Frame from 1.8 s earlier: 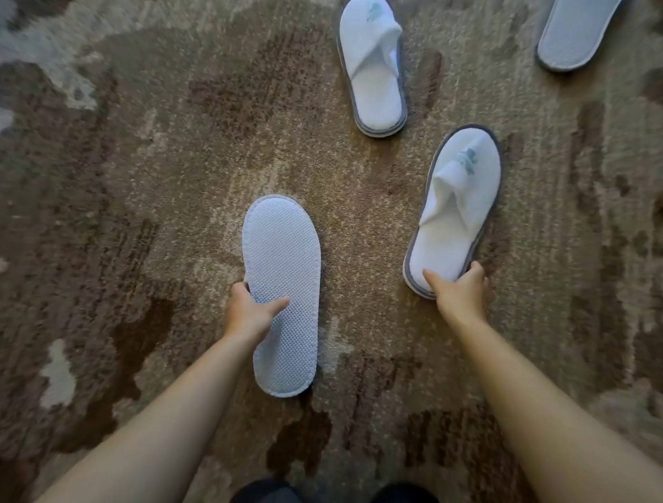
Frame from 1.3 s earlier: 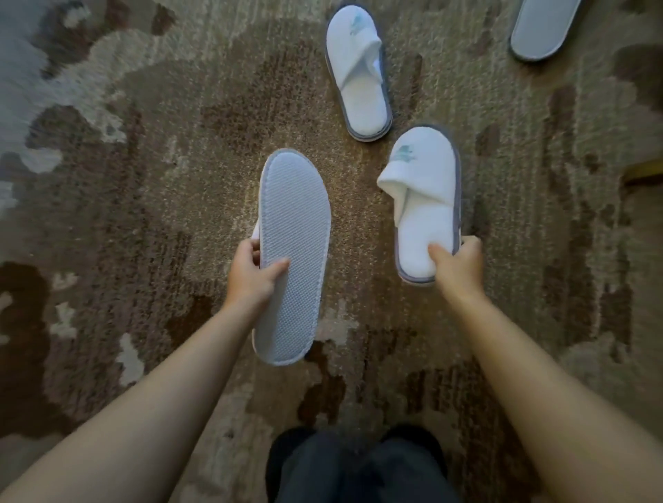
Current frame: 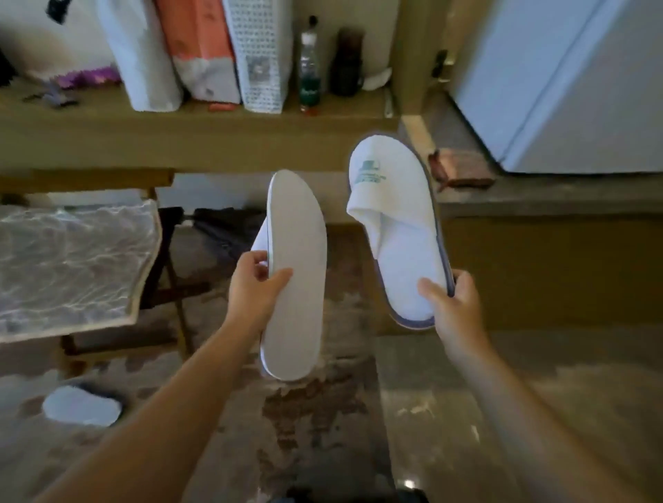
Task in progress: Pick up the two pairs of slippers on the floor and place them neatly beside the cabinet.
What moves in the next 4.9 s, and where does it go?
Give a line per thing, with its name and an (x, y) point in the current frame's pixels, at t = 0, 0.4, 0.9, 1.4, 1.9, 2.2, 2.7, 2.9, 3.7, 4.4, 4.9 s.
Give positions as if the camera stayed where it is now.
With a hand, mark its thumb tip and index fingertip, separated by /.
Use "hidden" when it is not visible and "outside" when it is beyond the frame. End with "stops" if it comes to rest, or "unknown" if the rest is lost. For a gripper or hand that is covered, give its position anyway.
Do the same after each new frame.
white slipper with gray trim: (293, 275) outside outside outside outside outside (618, 360) (622, 361) (629, 369) (571, 366) (567, 361)
white slipper with gray trim: (400, 230) outside outside outside outside outside (650, 367) stops
left hand: (290, 263)/(272, 254) outside outside outside outside outside (621, 359)/(619, 352) (626, 360)/(622, 351) (622, 365)/(602, 357) (582, 380)/(557, 361) (586, 385)/(563, 362)
right hand: (419, 276)/(435, 271) outside outside outside outside outside (661, 380)/outside (661, 378)/outside (642, 357)/(645, 356) (597, 386)/(595, 369) (596, 386)/(594, 368)

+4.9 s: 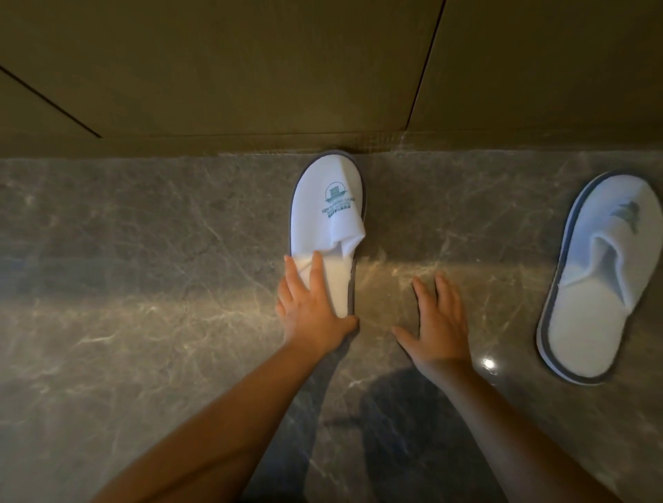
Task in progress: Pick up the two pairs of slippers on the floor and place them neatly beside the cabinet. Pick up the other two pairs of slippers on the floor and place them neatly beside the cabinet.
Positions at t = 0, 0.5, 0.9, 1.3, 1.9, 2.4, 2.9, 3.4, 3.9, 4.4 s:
white slipper with gray trim: (600, 276) (600, 276) (593, 277) (445, 248) (430, 247) (423, 230) (423, 230) (423, 230) (423, 230) hidden
left hand: (359, 314)/(315, 249) (357, 320)/(330, 256) (355, 325)/(339, 267) (342, 346)/(336, 272) (341, 344)/(335, 275) (340, 345)/(333, 275) (329, 329)/(317, 274) unknown
right hand: (390, 321)/(415, 270) (489, 326)/(554, 299) (524, 336)/(590, 322) (413, 328)/(472, 290) (392, 326)/(451, 291) (389, 328)/(448, 290) (407, 318)/(448, 280) unknown

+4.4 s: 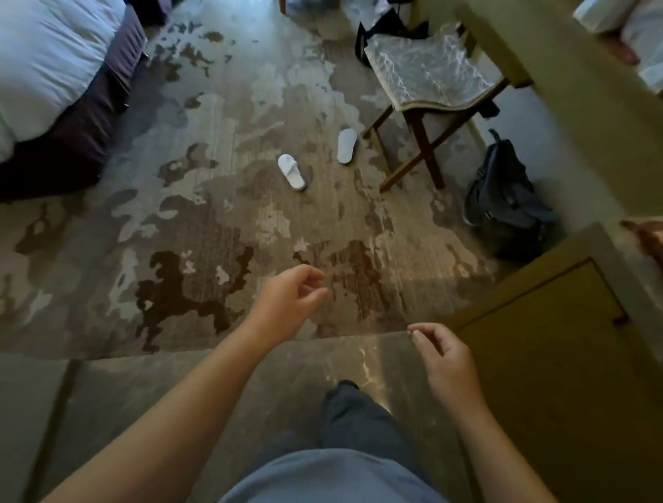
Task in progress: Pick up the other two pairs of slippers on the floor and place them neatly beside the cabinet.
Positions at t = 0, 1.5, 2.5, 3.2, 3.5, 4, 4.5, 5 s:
white slipper with gray trim: (292, 172) (292, 172) (295, 179) (312, 152) (303, 109) outside outside (326, 78)
white slipper with gray trim: (346, 146) (346, 146) (346, 146) (344, 143) (329, 104) outside outside (267, 16)
left hand: (326, 285)/(327, 272) (283, 98)/(275, 103) (293, 171)/(283, 173) (309, 144)/(307, 143) (299, 100)/(298, 99) outside outside (340, 35)/(342, 38)
right hand: (412, 329)/(406, 332) (320, 74)/(321, 76) (315, 165)/(317, 162) (342, 152)/(347, 154) (333, 108)/(336, 109) outside outside (248, 60)/(241, 56)

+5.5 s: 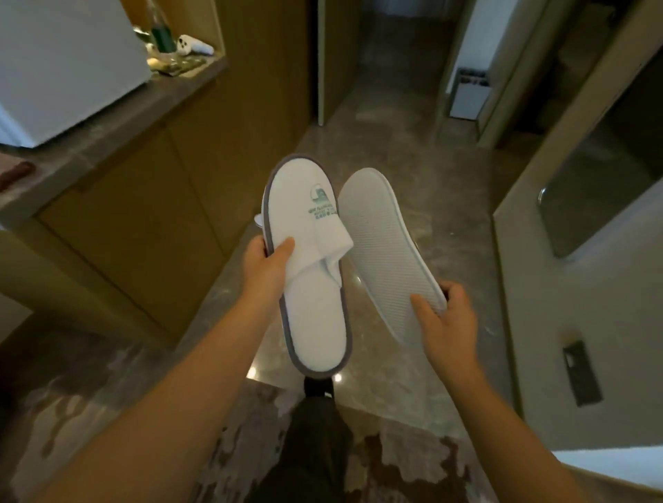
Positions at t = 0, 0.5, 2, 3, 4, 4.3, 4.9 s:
white slipper with gray trim: (308, 265) (353, 127) (310, 105) (304, 174) (295, 194) stops
white slipper with gray trim: (388, 256) (408, 116) (322, 106) (311, 168) stops
left hand: (290, 236)/(284, 235) (343, 102)/(337, 107) (304, 99)/(303, 101) (299, 172)/(298, 171) (302, 205)/(286, 207) stops
right hand: (414, 291)/(426, 285) (422, 126)/(429, 120) (330, 89)/(332, 89) (316, 165)/(316, 161) (300, 193)/(297, 188) (306, 203)/(299, 192) (305, 204)/(297, 193)

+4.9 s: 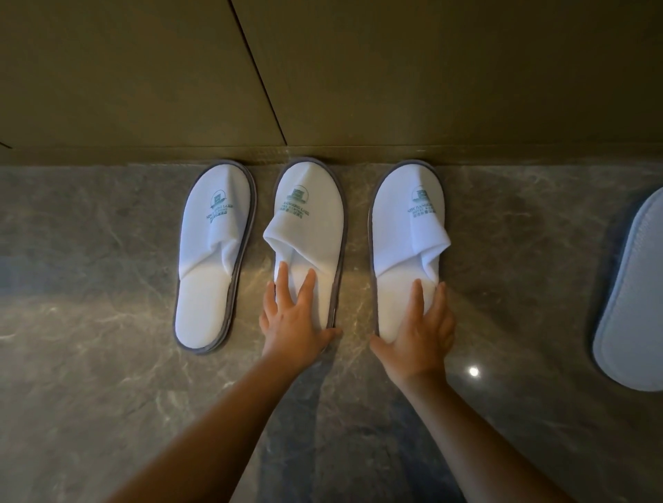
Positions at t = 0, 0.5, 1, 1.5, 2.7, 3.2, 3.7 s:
white slipper with gray trim: (636, 294) (636, 294) (641, 271) (595, 257) (513, 263) (529, 260) (511, 258)
left hand: (342, 327)/(310, 266) (436, 333)/(424, 269) (452, 329)/(435, 270) outside/(655, 299) (429, 345)/(423, 275) stops
right hand: (368, 330)/(417, 275) (529, 337)/(599, 310) (588, 331)/outside (662, 367)/outside (501, 345)/(566, 299) (511, 342)/(571, 298) (482, 338)/(548, 298)

